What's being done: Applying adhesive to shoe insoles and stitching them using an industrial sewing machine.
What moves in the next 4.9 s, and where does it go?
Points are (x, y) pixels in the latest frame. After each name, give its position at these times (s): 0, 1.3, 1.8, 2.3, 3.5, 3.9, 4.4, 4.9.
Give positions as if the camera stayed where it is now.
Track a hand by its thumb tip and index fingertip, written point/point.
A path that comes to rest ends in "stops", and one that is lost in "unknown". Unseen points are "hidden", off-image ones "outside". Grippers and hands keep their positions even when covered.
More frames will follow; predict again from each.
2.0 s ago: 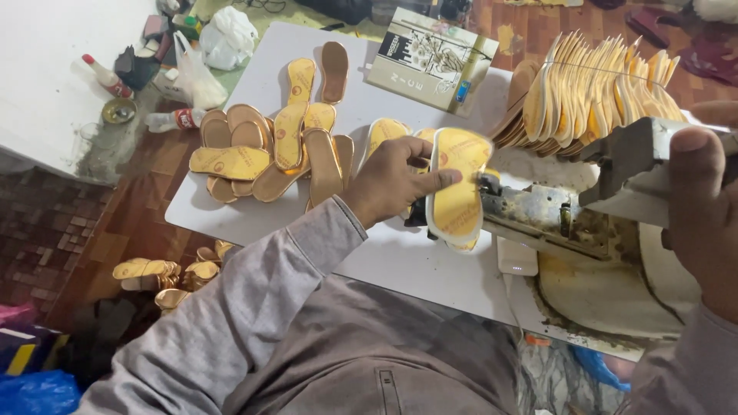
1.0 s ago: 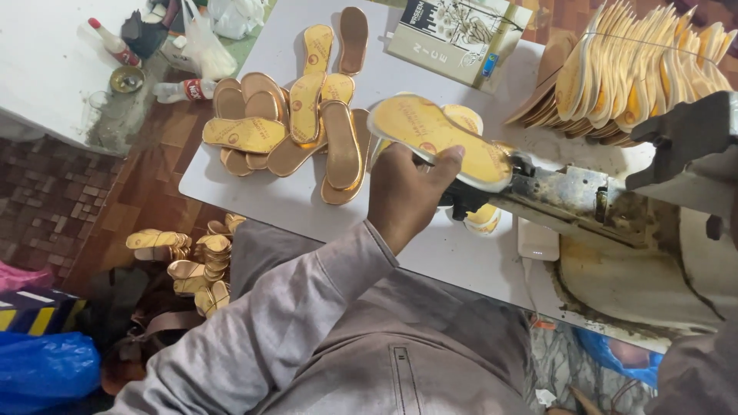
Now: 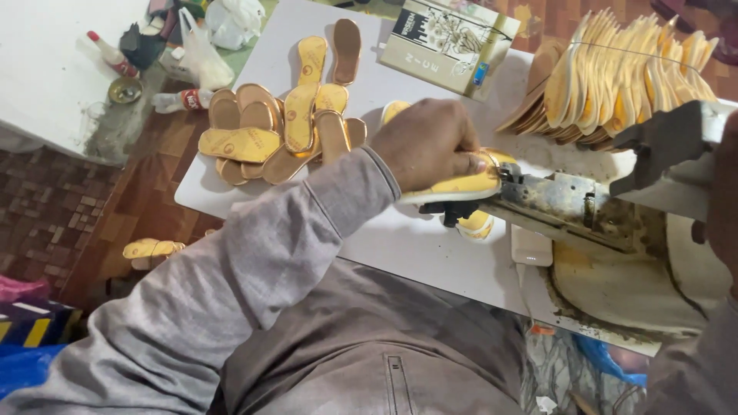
yellow and tan insole with gold edging: (458, 180) (466, 164) (436, 149) (435, 152) (456, 210) (480, 181) (422, 104) (391, 241)
left hand: (484, 167)/(475, 166) (468, 152)/(460, 145) (442, 148)/(425, 158) (441, 147)/(405, 134) (473, 180)/(450, 180) (477, 171)/(446, 142) (404, 93)/(403, 110) (409, 251)/(409, 191)
right hand: (727, 126)/(694, 165) outside/(733, 159) unknown

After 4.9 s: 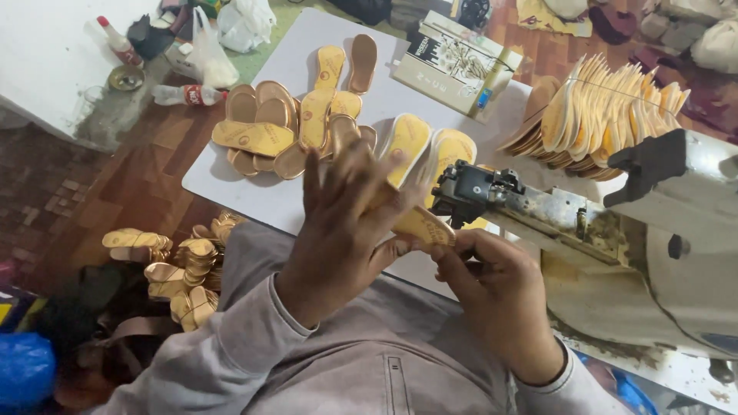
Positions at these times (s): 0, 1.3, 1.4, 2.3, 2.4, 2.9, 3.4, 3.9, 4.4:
yellow and tan insole with gold edging: (413, 221) (417, 268) (415, 264) (325, 128) stops
yellow and tan insole with gold edging: (405, 145) (405, 145) (405, 145) (406, 146) (403, 144) (397, 224) (443, 246) (466, 237) (476, 196)
left hand: (417, 243)/(426, 185) (428, 265)/(444, 235) (427, 260)/(442, 235) (390, 174)/(377, 141) (383, 174)/(380, 139) (401, 217)/(393, 147) (426, 261)/(425, 231) (438, 272)/(430, 237) (474, 192)/(445, 181)
right hand: (437, 250)/(443, 267) (453, 254)/(451, 289) (450, 248)/(444, 259) (402, 294)/(393, 290) (407, 291)/(396, 289) (393, 270)/(411, 283) (471, 270)/(444, 260) (465, 263)/(452, 258) (701, 142)/outside

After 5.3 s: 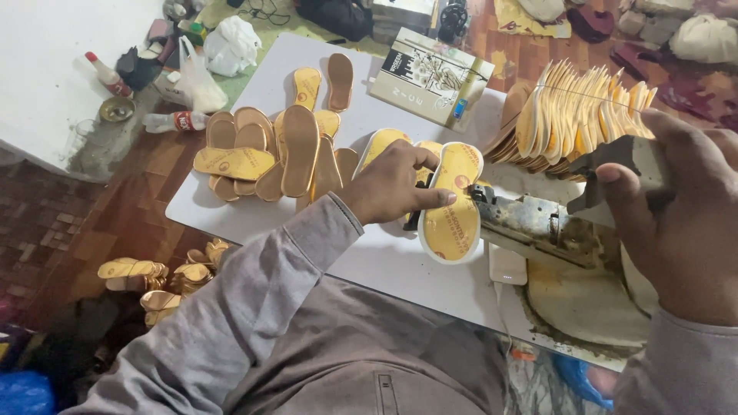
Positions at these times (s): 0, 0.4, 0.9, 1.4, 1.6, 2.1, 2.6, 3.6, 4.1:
yellow and tan insole with gold edging: (452, 202) (449, 182) (429, 172) (430, 183) (434, 183) (429, 214) (452, 200) (412, 176) (444, 186)
left hand: (453, 197)/(436, 169) (449, 167)/(439, 176) (429, 166)/(407, 183) (437, 175)/(405, 129) (453, 177)/(454, 168) (452, 192)/(430, 188) (452, 195)/(424, 171) (426, 184)/(384, 168) (459, 187)/(456, 182)
right hand: (605, 163)/(652, 114) (610, 160)/(645, 130) (613, 164)/(644, 139) stops

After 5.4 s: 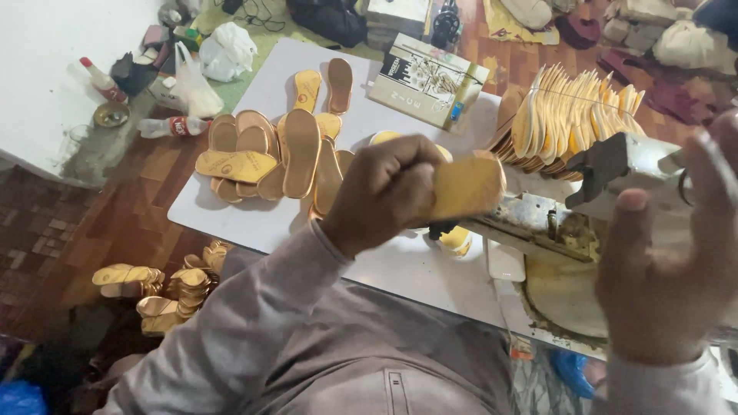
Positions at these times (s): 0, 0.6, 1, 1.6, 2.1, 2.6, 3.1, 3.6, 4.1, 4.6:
yellow and tan insole with gold edging: (455, 189) (403, 208) (392, 204) (390, 201) (378, 214) (392, 215) (402, 216) (574, 276) outside outside
left hand: (421, 167)/(431, 175) (434, 259)/(439, 244) (425, 266)/(410, 268) (413, 257)/(423, 244) (428, 278)/(419, 283) (435, 265)/(434, 280) (442, 273)/(439, 267) (607, 365)/(602, 355) outside outside
right hand: (637, 193)/(673, 138) (469, 272)/(473, 259) (462, 280)/(461, 276) (467, 272)/(451, 277) (477, 277)/(444, 283) (495, 261)/(448, 261) (488, 276)/(448, 278) (631, 381)/(581, 355) outside outside

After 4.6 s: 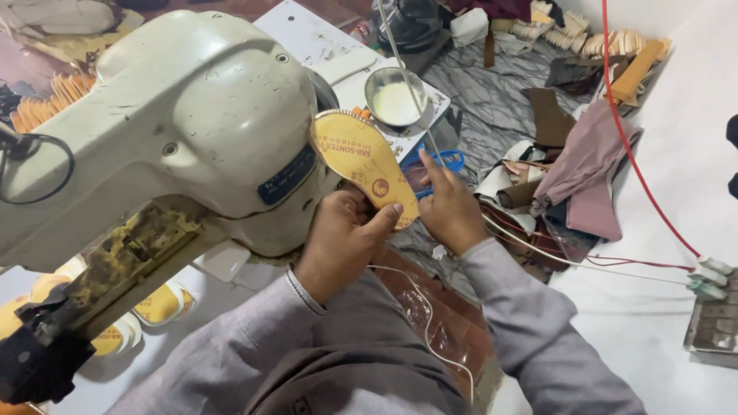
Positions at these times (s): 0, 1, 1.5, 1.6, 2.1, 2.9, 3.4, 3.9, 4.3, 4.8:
yellow and tan insole with gold edging: (367, 168) (353, 182) (357, 188) (350, 193) outside outside outside outside outside outside
left hand: (409, 199)/(403, 205) (378, 217)/(364, 236) (392, 221)/(389, 229) (388, 226)/(393, 228) outside outside outside outside outside outside
right hand: (434, 195)/(422, 149) (419, 127)/(406, 108) (434, 147)/(424, 111) (444, 159)/(427, 117) (200, 414)/(160, 397) outside outside outside outside outside

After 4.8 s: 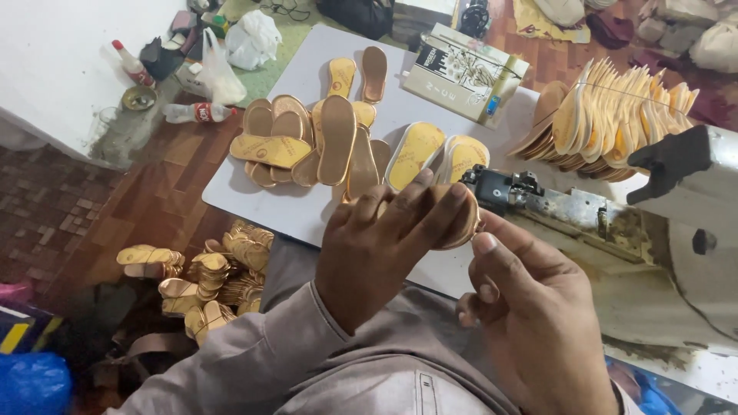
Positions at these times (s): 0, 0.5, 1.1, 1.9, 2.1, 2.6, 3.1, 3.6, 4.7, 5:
yellow and tan insole with gold edging: (417, 217) (412, 218) (447, 235) (459, 276) (460, 273) (463, 263) (462, 255) (456, 257) (440, 204) (421, 212)
left hand: (439, 219)/(461, 189) (445, 217)/(465, 200) (490, 226)/(505, 221) (486, 271)/(502, 234) (482, 269)/(501, 223) (494, 257)/(502, 233) (485, 249)/(493, 219) (486, 253)/(486, 230) (483, 238)/(476, 222) (481, 248)/(466, 235)
right hand: (485, 240)/(469, 215) (481, 247)/(479, 253) (514, 279)/(512, 274) (543, 249)/(495, 239) (529, 260)/(483, 257) (526, 250)/(513, 271) (532, 252)/(487, 257) (515, 242)/(505, 254) (537, 261)/(491, 249) (526, 254)/(492, 286)

